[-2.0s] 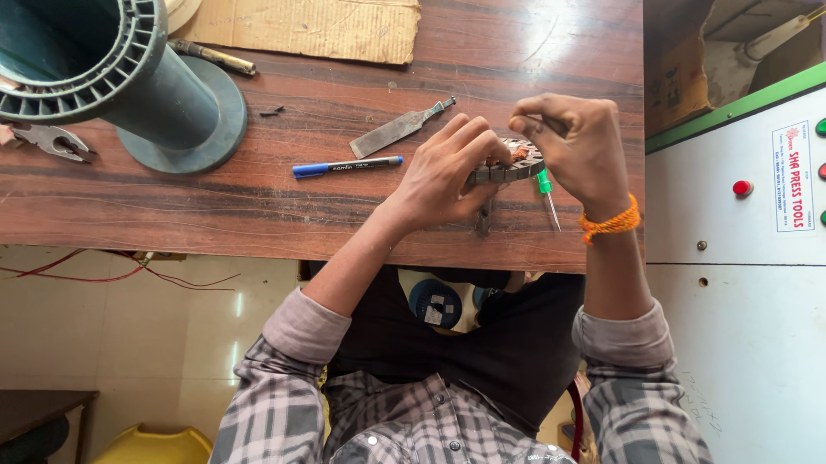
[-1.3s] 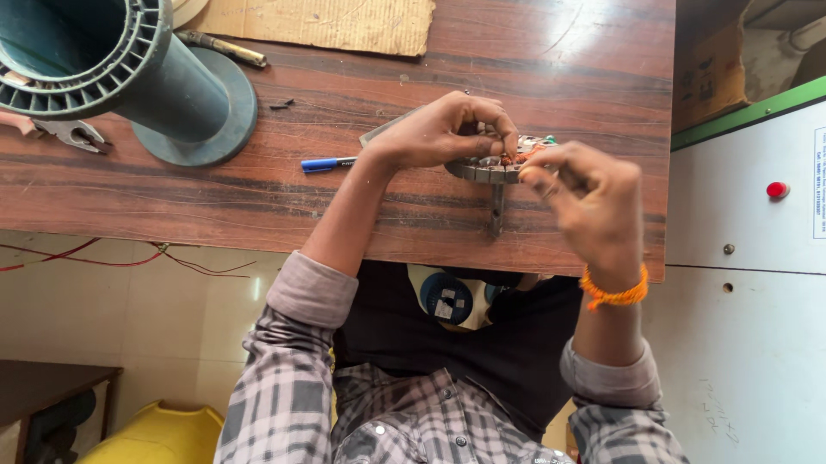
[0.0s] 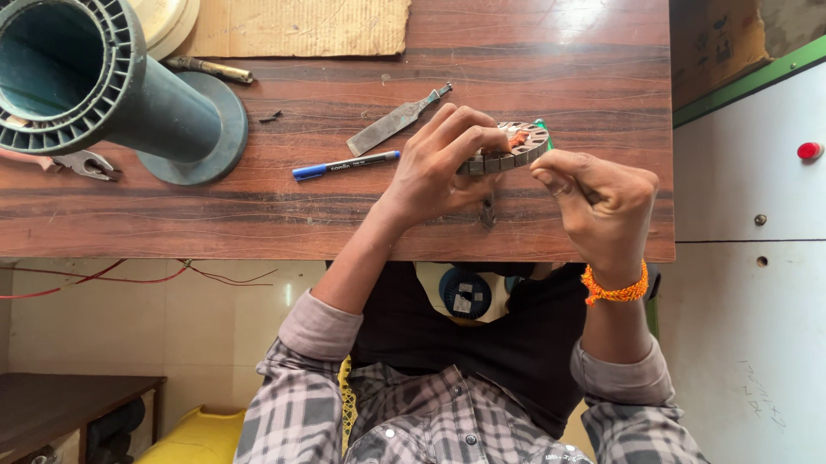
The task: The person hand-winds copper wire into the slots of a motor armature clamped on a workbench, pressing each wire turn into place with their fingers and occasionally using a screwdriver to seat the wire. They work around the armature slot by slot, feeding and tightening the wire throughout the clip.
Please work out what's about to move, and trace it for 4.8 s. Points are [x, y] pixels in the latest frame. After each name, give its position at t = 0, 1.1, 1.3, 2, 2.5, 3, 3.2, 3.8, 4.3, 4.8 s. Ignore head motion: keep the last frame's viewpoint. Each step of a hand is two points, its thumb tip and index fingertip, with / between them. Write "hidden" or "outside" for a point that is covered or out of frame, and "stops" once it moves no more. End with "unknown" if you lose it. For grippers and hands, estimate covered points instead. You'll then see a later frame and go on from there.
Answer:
slotted metal motor armature with shaft: [506, 148] [493, 153] [484, 159] [494, 147] [506, 145] [504, 144] [504, 145] [508, 143] [513, 149] [495, 154]
thin copper winding wire: [527, 157] [510, 126] [492, 150] [490, 173] [531, 158] [514, 143] [517, 143] [518, 127] [525, 113] [504, 153]
left hand: [501, 171]/[503, 139] [510, 136]/[512, 131] [491, 147]/[499, 139] [496, 127]/[502, 115] [495, 175]/[508, 134] [503, 176]/[506, 146] [503, 175]/[494, 154] [506, 171]/[500, 153] [516, 122]/[516, 113] [496, 146]/[503, 139]
right hand: [540, 163]/[540, 155] [522, 101]/[529, 101] [498, 158]/[501, 146] [490, 201]/[492, 201] [544, 172]/[547, 162] [524, 143]/[526, 132] [523, 145]/[525, 135] [519, 105]/[515, 98] [535, 87]/[540, 84] [517, 165]/[520, 154]

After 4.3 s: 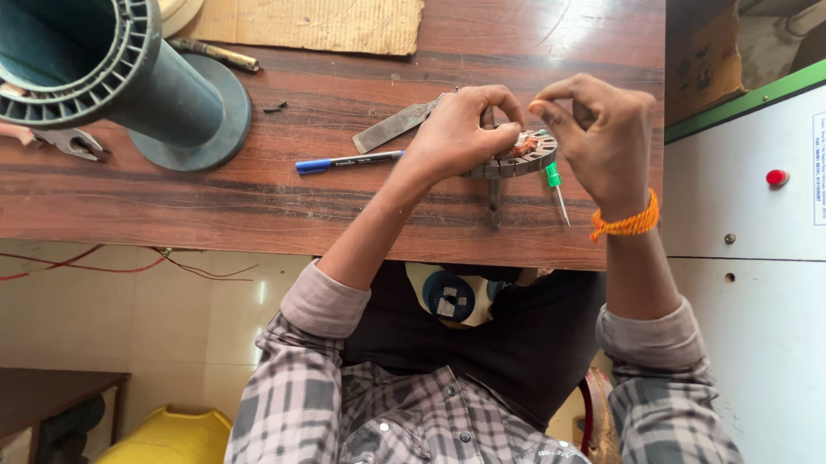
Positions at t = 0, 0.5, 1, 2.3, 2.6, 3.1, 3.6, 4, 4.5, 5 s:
thin copper winding wire: [525, 124] [504, 161] [492, 181] [523, 148] [509, 132] [515, 124] [524, 116] [509, 152] [503, 160] [496, 176]
left hand: [515, 132]/[515, 123] [497, 154]/[502, 147] [491, 157]/[498, 154] [494, 174]/[510, 144] [505, 172]/[508, 97] [496, 130]/[513, 112] [509, 131]/[515, 120] [508, 144]/[514, 135] [505, 141]/[516, 130] [501, 113]/[510, 103]
right hand: [537, 99]/[542, 97] [518, 174]/[521, 163] [501, 198]/[498, 189] [534, 149]/[532, 143] [516, 110]/[514, 104] [519, 106]/[522, 101] [528, 89]/[532, 87] [519, 156]/[523, 150] [507, 171]/[512, 165] [500, 206]/[503, 209]

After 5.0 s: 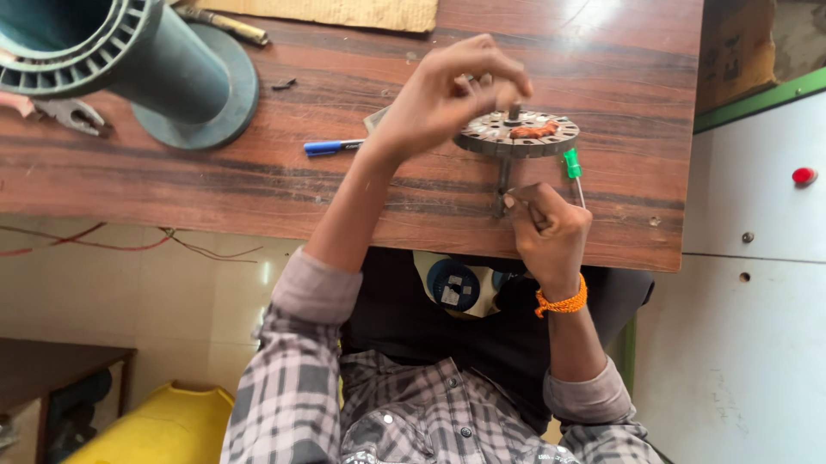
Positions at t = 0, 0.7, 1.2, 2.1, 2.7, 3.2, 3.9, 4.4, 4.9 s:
thin copper winding wire: [510, 165] [545, 150] [543, 129] [530, 130] [510, 160] [551, 150] [541, 108] [520, 131] [512, 157]
left hand: [521, 99]/[531, 89] [514, 165]/[541, 132] [524, 167]/[541, 127] [525, 129]/[536, 122] [526, 110]/[532, 96] [511, 155]/[525, 119] [529, 130]/[516, 63] [508, 125]/[514, 122] [515, 126]/[524, 115]
right hand: [512, 197]/[515, 200] [553, 156]/[559, 151] [555, 108]/[554, 107] [542, 132]/[548, 129] [519, 192]/[515, 185] [562, 162]/[565, 152] [543, 80]/[542, 78] [537, 130]/[542, 120] [505, 184]/[505, 181]

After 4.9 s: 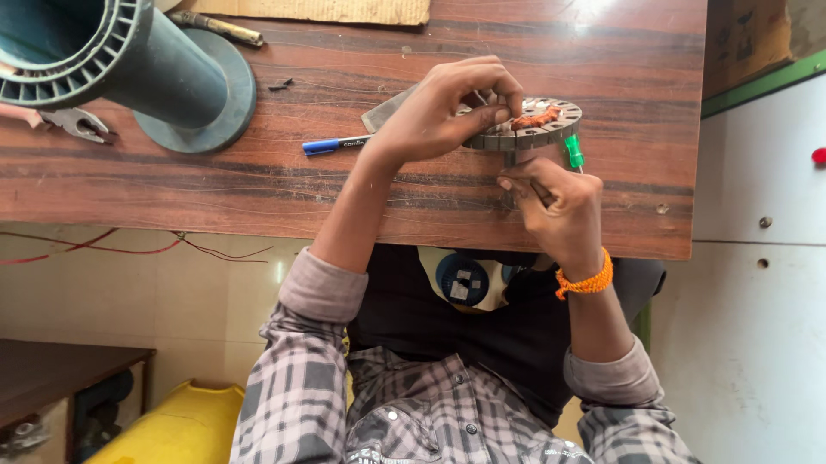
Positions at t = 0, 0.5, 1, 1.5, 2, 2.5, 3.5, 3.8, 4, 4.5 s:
slotted metal motor armature with shaft: [521, 126] [523, 128] [514, 131] [524, 121] [505, 125] [523, 129] [526, 122] [529, 121] [530, 121] [537, 122]
thin copper winding wire: [512, 150] [543, 143] [528, 125] [520, 94] [517, 105] [517, 154] [561, 154] [556, 123] [552, 108] [552, 93]
left hand: [515, 118]/[523, 106] [509, 150]/[519, 117] [509, 154]/[515, 122] [515, 159]/[512, 119] [504, 102]/[516, 99] [506, 116]/[512, 119] [511, 148]/[525, 111] [517, 143]/[524, 108] [519, 144]/[527, 108] [519, 144]/[532, 112]
right hand: [507, 177]/[507, 174] [557, 161]/[555, 150] [534, 122]/[538, 115] [521, 64]/[525, 61] [530, 85]/[546, 91] [522, 173]/[529, 175] [588, 189]/[590, 185] [584, 142]/[585, 135] [574, 94]/[571, 90] [560, 61]/[559, 68]

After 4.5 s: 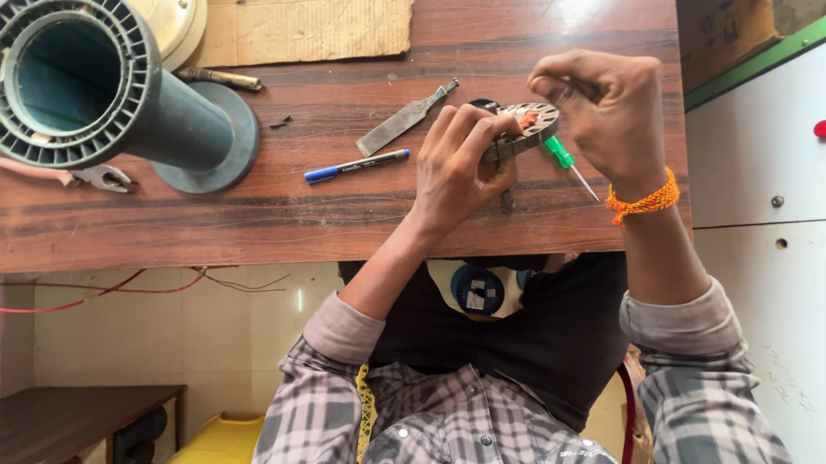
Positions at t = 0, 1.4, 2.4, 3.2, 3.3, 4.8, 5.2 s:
slotted metal motor armature with shaft: [520, 131] [525, 126] [511, 128] [498, 142] [503, 142] [517, 142] [516, 143]
thin copper winding wire: [530, 103] [528, 80] [517, 152] [521, 162] [524, 161] [525, 111] [525, 103]
left hand: [507, 154]/[513, 123] [520, 94]/[523, 89] [506, 111]/[511, 106] [473, 173]/[494, 136] [478, 174]/[499, 137] [498, 172]/[514, 135] [522, 129]/[507, 91]
right hand: [534, 73]/[534, 79] [534, 37]/[543, 41] [534, 180]/[536, 177] [531, 172]/[538, 173] [533, 170]/[541, 169] [525, 79]/[536, 81] [535, 68]/[541, 71]

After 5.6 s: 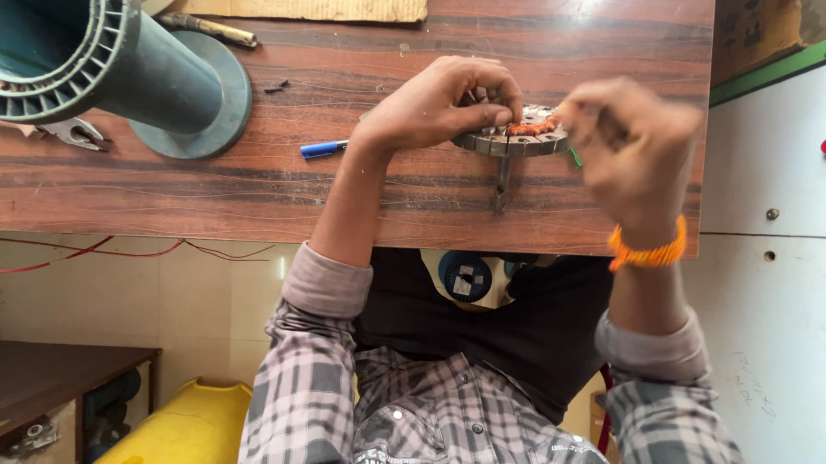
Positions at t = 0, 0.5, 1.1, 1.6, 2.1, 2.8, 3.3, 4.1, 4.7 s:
thin copper winding wire: [537, 124] [511, 139] [510, 148] [542, 147] [534, 133] [543, 102] [549, 105] [514, 137] [517, 148]
left hand: [511, 122]/[514, 114] [515, 122]/[517, 107] [513, 124]/[516, 98] [507, 154]/[514, 120] [510, 150]/[515, 123] [525, 144]/[527, 107] [539, 103]/[545, 101] [519, 124]/[524, 117] [523, 121]/[525, 115]
right hand: [565, 102]/[569, 103] [511, 157]/[520, 152] [523, 181]/[523, 181] [556, 159]/[557, 154] [542, 137]/[548, 132] [550, 75]/[548, 76] [557, 83]/[559, 81] [516, 151]/[520, 142] [517, 168]/[524, 160]

